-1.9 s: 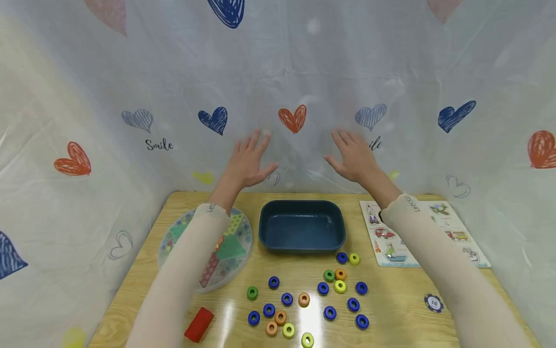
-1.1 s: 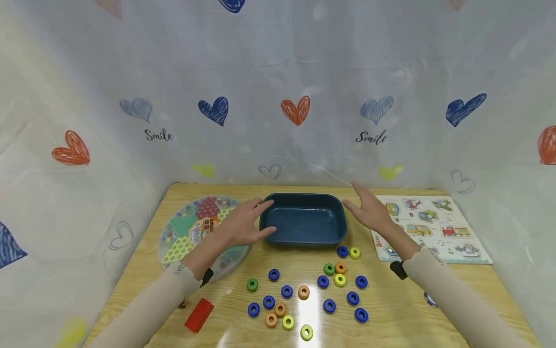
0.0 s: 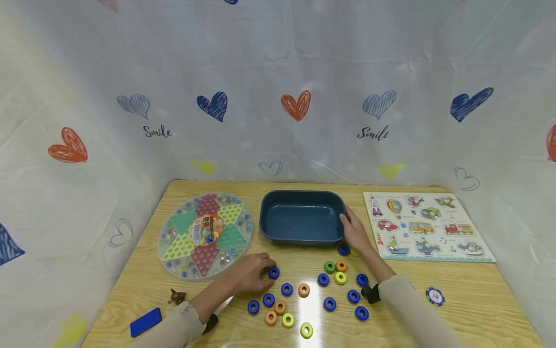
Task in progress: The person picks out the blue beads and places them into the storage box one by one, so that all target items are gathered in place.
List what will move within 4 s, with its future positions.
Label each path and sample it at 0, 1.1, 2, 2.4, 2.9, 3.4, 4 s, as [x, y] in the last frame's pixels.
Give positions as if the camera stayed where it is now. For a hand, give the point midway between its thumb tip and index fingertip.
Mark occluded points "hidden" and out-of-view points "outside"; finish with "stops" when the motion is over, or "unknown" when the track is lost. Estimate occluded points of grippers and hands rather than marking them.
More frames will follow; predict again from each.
blue ring bead: [274, 274] [287, 242] [288, 204] [289, 207] stops
left hand: [274, 276] [288, 247] [286, 208] [284, 212] [285, 212] [288, 216] [290, 277]

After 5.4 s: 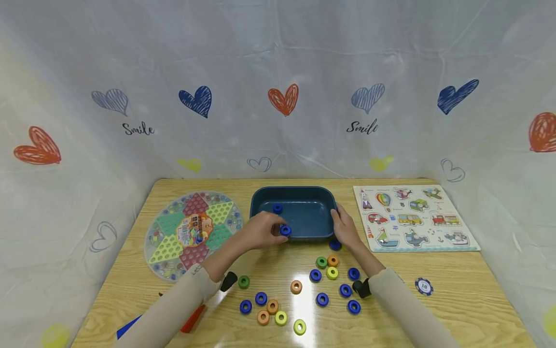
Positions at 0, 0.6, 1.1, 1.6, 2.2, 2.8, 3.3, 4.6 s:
blue ring bead: [285, 229] [280, 218] stops
blue ring bead: [261, 299] [261, 299] [261, 299] [261, 299] [261, 299] [261, 298] [261, 299] [282, 209]
left hand: [286, 235] [279, 221] [278, 222] [278, 224] [263, 272] [256, 303] [257, 306] [282, 213]

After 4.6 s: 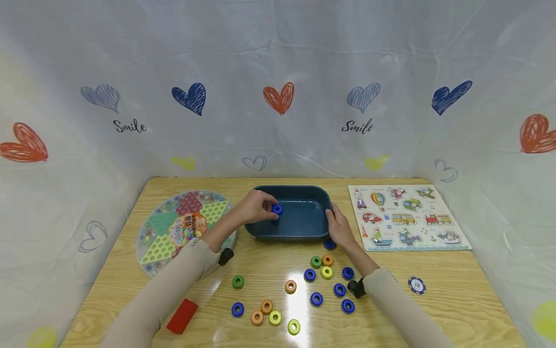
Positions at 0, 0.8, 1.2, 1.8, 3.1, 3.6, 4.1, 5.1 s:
blue ring bead: [237, 309] [237, 309] [237, 309] [237, 309] [243, 309] [268, 246] [285, 221] [286, 224]
left hand: [277, 213] [282, 213] [283, 213] [268, 242] [244, 314] [268, 251] [286, 225] [272, 202]

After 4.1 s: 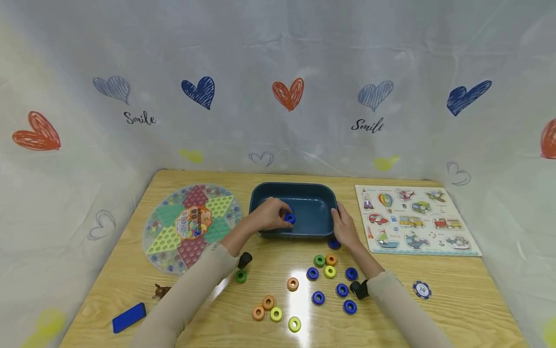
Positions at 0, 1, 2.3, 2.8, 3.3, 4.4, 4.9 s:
blue ring bead: [334, 244] [334, 244] [334, 242] [336, 244] [341, 222] [303, 207] [302, 208]
left hand: [290, 223] [277, 200] [255, 204] stops
right hand: [332, 203] [332, 203] [332, 242] [331, 247] [336, 226] [299, 208] [301, 206]

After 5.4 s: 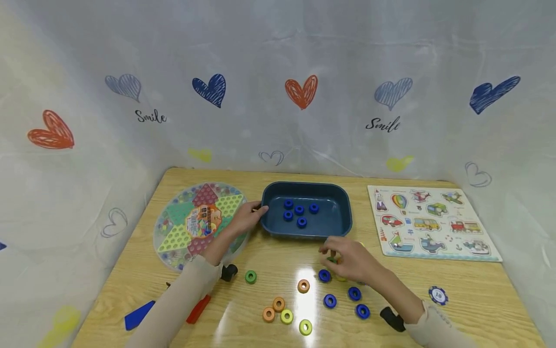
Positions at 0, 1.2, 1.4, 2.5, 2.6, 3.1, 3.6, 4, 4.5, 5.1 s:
blue ring bead: [325, 276] [323, 246] [328, 220] [324, 223] stops
blue ring bead: [364, 278] [364, 278] [364, 278] [364, 278] [364, 278] [364, 278] [364, 278] [364, 279] [366, 282] [348, 244]
right hand: [318, 260] [319, 251] [324, 225] [322, 225] [322, 225] [328, 222] [353, 263] [360, 284] [361, 287] [345, 248]

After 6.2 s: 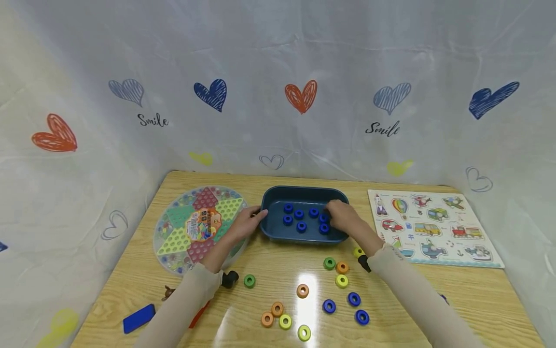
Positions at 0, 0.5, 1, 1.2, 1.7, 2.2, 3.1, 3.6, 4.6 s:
blue ring bead: [329, 305] [329, 305] [329, 305] [329, 305] [329, 308] [329, 304] [320, 228] [311, 223] [312, 225]
right hand: [329, 218] [325, 217] [327, 253] [329, 281] [324, 313] [324, 308] [316, 233] [308, 226] [313, 224]

